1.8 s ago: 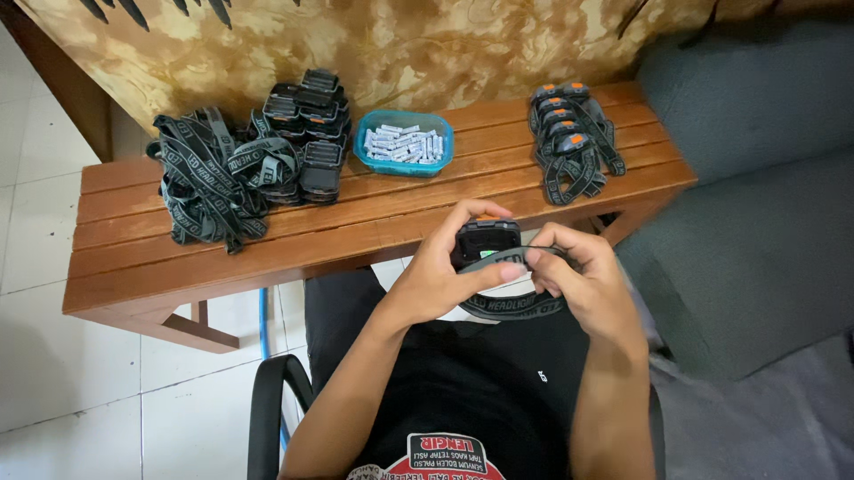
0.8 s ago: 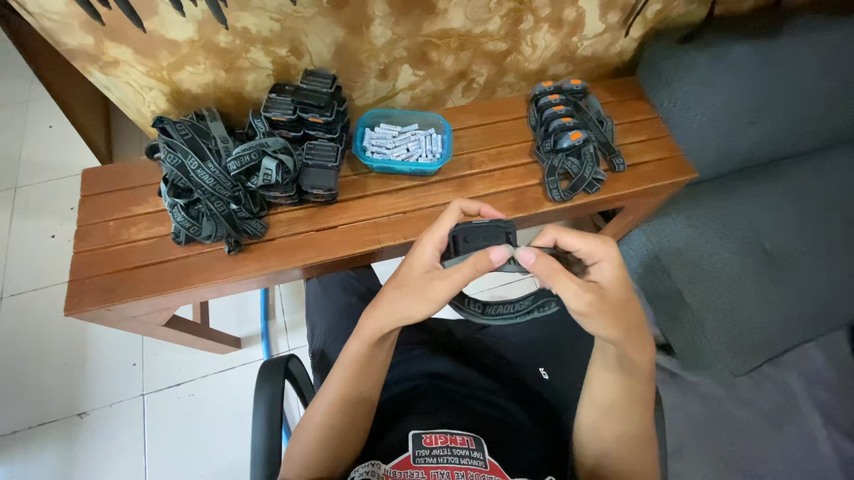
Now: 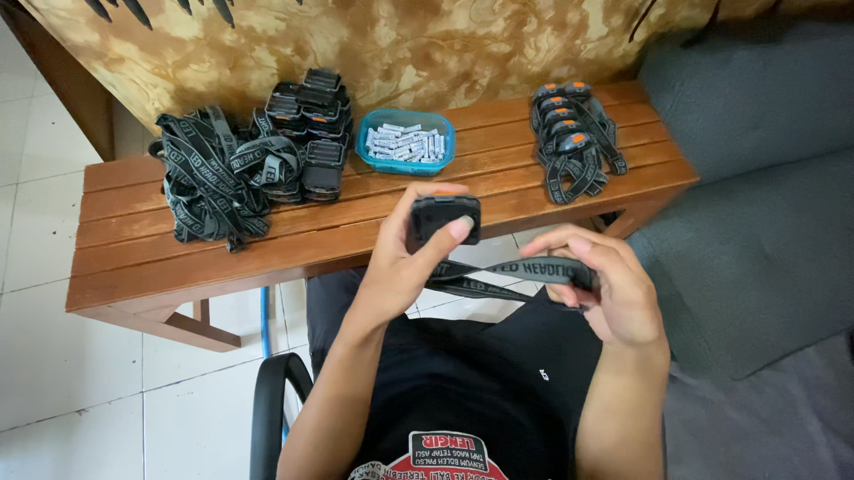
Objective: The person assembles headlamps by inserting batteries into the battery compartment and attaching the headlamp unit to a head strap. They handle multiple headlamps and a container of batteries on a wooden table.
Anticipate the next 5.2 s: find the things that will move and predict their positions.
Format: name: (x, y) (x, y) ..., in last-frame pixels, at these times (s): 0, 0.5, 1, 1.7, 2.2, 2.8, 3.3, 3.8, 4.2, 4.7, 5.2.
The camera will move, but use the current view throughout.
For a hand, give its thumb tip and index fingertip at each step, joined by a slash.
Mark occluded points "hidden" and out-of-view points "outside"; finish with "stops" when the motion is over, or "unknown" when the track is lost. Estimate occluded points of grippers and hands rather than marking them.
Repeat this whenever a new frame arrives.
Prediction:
grey headlamp with orange button: (444, 220) (425, 208) (463, 229) (456, 214) (475, 233) (487, 252) (485, 250) (481, 243) (476, 241) (482, 249) (486, 252)
grey printed head strap: (507, 276) (482, 288) (521, 262) (474, 290) (510, 277) (522, 264) (513, 265) (519, 274) (515, 278) (518, 279) (533, 274)
left hand: (465, 220)/(463, 183) (447, 212)/(442, 171) (478, 225)/(480, 215) (480, 231)/(465, 219) (481, 236)/(488, 212) (512, 279)/(503, 225) (489, 252)/(501, 226) (508, 268)/(494, 210) (502, 258)/(497, 208) (495, 259)/(498, 221) (507, 265)/(505, 226)
right hand: (571, 244)/(524, 250) (505, 294)/(494, 275) (510, 255)/(520, 252) (501, 263)/(495, 242) (503, 256)/(503, 269) (505, 247)/(520, 251) (512, 242)/(519, 256) (508, 253)/(510, 261) (519, 260)/(514, 274) (522, 262)/(521, 278) (505, 266)/(514, 271)

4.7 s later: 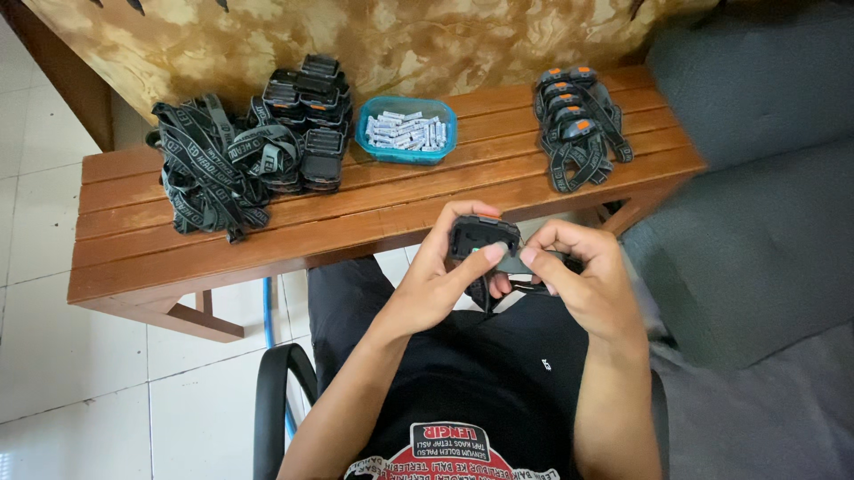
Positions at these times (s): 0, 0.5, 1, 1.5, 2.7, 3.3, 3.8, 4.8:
grey headlamp with orange button: (483, 240) (487, 244) (483, 241) (481, 242) (524, 241) (500, 235) (506, 248) (520, 275)
grey printed head strap: (520, 271) (535, 265) (536, 264) (538, 263) (480, 263) (464, 273) (455, 276) (467, 264)
left hand: (497, 250)/(500, 211) (509, 256)/(508, 216) (478, 226)/(502, 217) (466, 218)/(497, 220) (505, 250)/(496, 226) (452, 239)/(454, 246) (461, 245)/(462, 252) (495, 239)/(488, 233)
right hand: (524, 253)/(524, 269) (507, 257)/(516, 262) (518, 260)/(521, 263) (520, 243)/(527, 242) (509, 256)/(521, 206) (484, 261)/(491, 194) (490, 265)/(504, 218) (514, 263)/(505, 242)

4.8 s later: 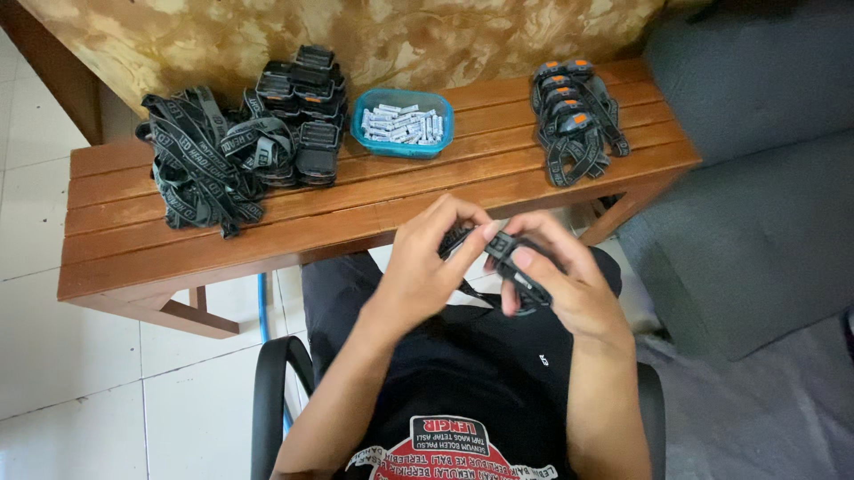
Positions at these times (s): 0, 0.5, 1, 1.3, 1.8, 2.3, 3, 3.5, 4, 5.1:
grey headlamp with orange button: (520, 267) (578, 243) (576, 206) (535, 214) (522, 201) (569, 192) (515, 235) (574, 204) (540, 232) (518, 247)
grey printed head strap: (467, 256) (488, 249) (489, 238) (454, 216) (469, 222) (507, 223) (439, 193) (500, 211) (494, 251) (476, 265)
left hand: (495, 230)/(488, 224) (468, 262)/(461, 228) (462, 275)/(465, 243) (400, 210)/(386, 181) (508, 264)/(483, 230) (498, 260)/(484, 247) (400, 180)/(402, 158) (475, 236)/(466, 210) (521, 242)/(495, 194) (494, 236)/(489, 192)
right hand: (514, 255)/(505, 233) (537, 256)/(557, 218) (533, 203)/(559, 167) (507, 211)/(511, 179) (504, 208)/(515, 162) (551, 197)/(567, 157) (495, 257)/(496, 200) (545, 225)/(576, 166) (546, 238)/(518, 196) (493, 282)/(506, 195)

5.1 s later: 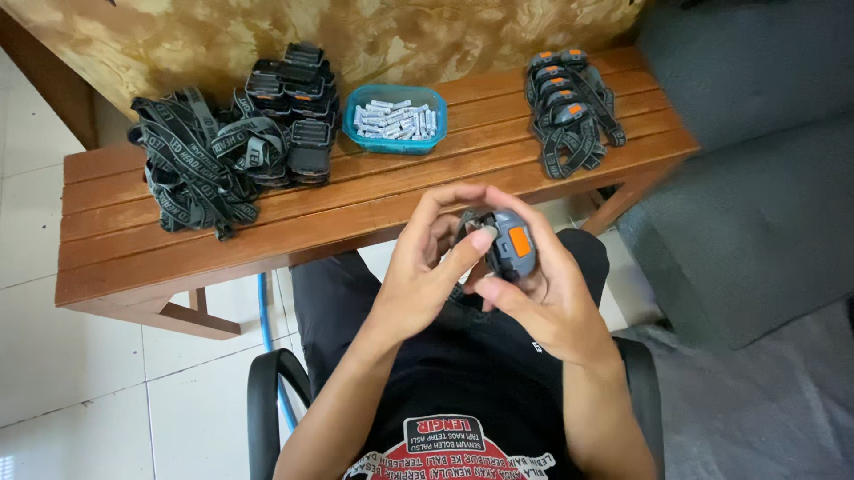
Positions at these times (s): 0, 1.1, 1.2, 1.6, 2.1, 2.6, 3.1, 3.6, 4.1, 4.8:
grey headlamp with orange button: (510, 245) (494, 223) (496, 226) (490, 213) (484, 209) (515, 191) (489, 210) (535, 194) (651, 162) (537, 179)
grey printed head strap: (467, 264) (465, 275) (470, 279) (462, 269) (473, 256) (499, 243) (483, 221) (530, 225) (606, 225) (532, 221)
left hand: (484, 235)/(480, 190) (475, 231)/(478, 183) (477, 235)/(479, 184) (481, 223)/(475, 176) (474, 213)/(477, 176) (504, 200)/(501, 162) (495, 208)/(473, 188) (547, 267)/(500, 194) (564, 288)/(556, 241) (545, 265)/(524, 212)
right hand: (484, 282)/(496, 193) (507, 264)/(504, 189) (511, 252)/(506, 194) (508, 221)/(502, 179) (493, 221)/(488, 186) (547, 180)/(526, 164) (484, 228)/(494, 186) (548, 215)/(552, 176) (623, 185)/(676, 142) (543, 199)/(557, 159)

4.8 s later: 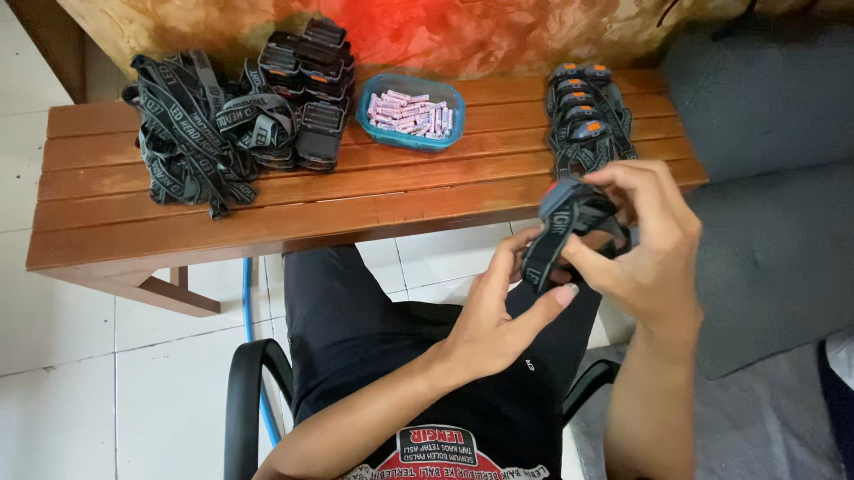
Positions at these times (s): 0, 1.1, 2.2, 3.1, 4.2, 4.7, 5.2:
grey headlamp with orange button: (566, 200) (545, 187) (638, 75) (606, 92) (610, 81) stops
grey printed head strap: (555, 243) (532, 223) (620, 121) (617, 123) (623, 119) stops
open black headlamp unit without strap: (320, 43) (320, 43) (320, 43) (320, 43) (320, 43) (321, 42) (394, 49)
left hand: (565, 291)/(546, 231) (541, 236)/(522, 185) (466, 180)/(457, 161) (457, 171)/(453, 170) (423, 160)/(424, 159) (348, 65)/(296, 27) (408, 77)/(384, 16)
right hand: (569, 220)/(591, 182) (533, 213)/(556, 169) (634, 62)/(657, 72) (600, 96)/(622, 93) (469, 162)/(479, 140) stops

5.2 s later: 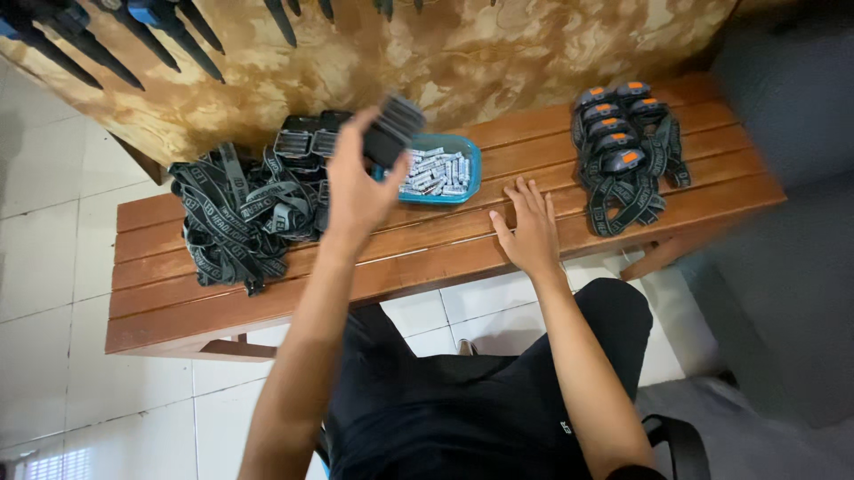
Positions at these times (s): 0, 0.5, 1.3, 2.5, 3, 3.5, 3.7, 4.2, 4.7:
open black headlamp unit without strap: (392, 131) (500, 224) (496, 232) (509, 247) (509, 258) (495, 251) (496, 250) (488, 255) (498, 238)
left hand: (409, 156)/(376, 107) (502, 251)/(496, 203) (476, 239)/(468, 217) (481, 253)/(472, 222) (495, 279)/(488, 228) (457, 244)/(470, 265) (459, 246)/(473, 265) (464, 246)/(484, 241) (477, 261)/(467, 238)
right hand: (491, 215)/(504, 191) (523, 215)/(514, 212) (502, 247)/(511, 214) (521, 250)/(540, 219) (521, 251)/(508, 238) (533, 264)/(513, 271) (536, 261)/(518, 268) (515, 252)/(504, 246) (515, 220)/(515, 212)

